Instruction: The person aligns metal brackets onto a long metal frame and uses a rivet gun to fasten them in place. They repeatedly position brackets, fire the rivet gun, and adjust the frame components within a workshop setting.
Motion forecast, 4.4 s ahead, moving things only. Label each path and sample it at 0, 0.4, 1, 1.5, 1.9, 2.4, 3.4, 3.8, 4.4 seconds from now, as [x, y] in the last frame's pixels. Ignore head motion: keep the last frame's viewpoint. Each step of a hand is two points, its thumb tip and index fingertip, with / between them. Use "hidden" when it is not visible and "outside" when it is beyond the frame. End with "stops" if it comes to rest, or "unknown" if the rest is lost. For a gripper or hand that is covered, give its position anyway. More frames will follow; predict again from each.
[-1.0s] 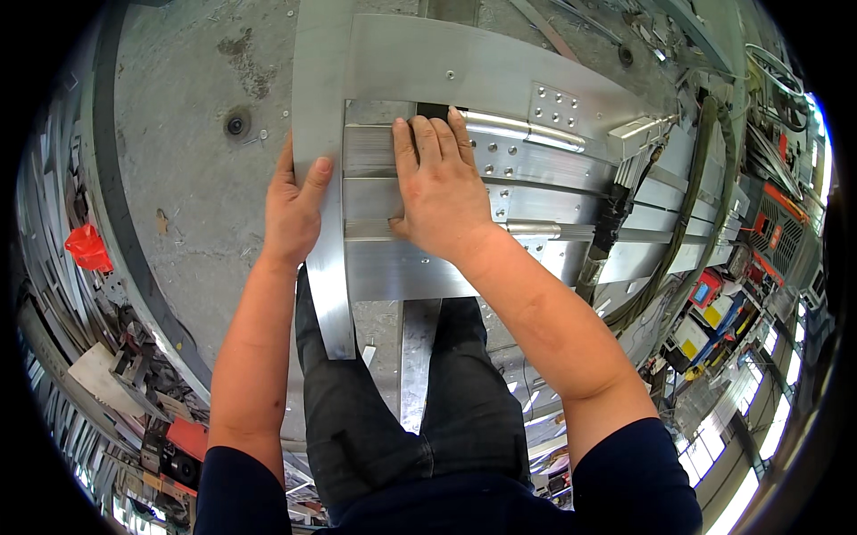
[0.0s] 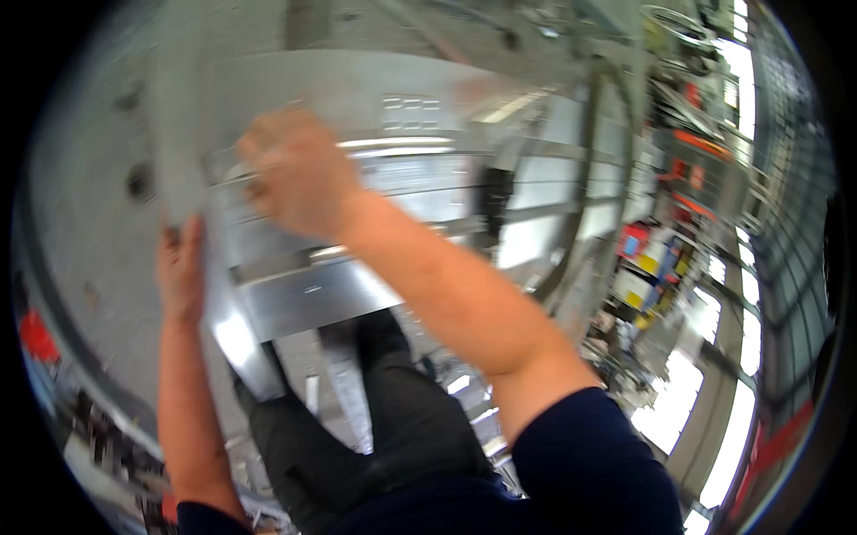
left hand: [191, 220]/[190, 197] [189, 217]/[186, 194] [190, 216]/[186, 195] [211, 214]/[196, 184] [211, 211]/[197, 178] stops
right hand: [253, 187]/[254, 158] [295, 182]/[301, 182] [303, 184]/[305, 181] [301, 115]/[296, 65] [314, 116]/[301, 41] [315, 122]/[290, 42] stops

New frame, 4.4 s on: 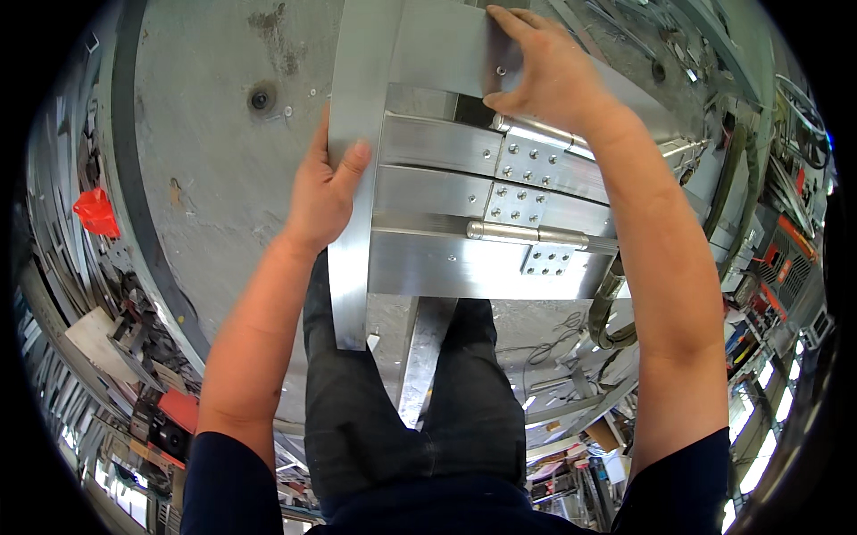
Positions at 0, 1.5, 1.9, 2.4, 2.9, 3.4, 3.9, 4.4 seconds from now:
right hand: [494, 92]/[495, 8] [535, 90]/[559, 31] [527, 89]/[546, 42] [525, 89]/[546, 41] [526, 86]/[543, 38] [571, 97]/[594, 67] [490, 253]/[499, 227] [479, 240]/[478, 224]

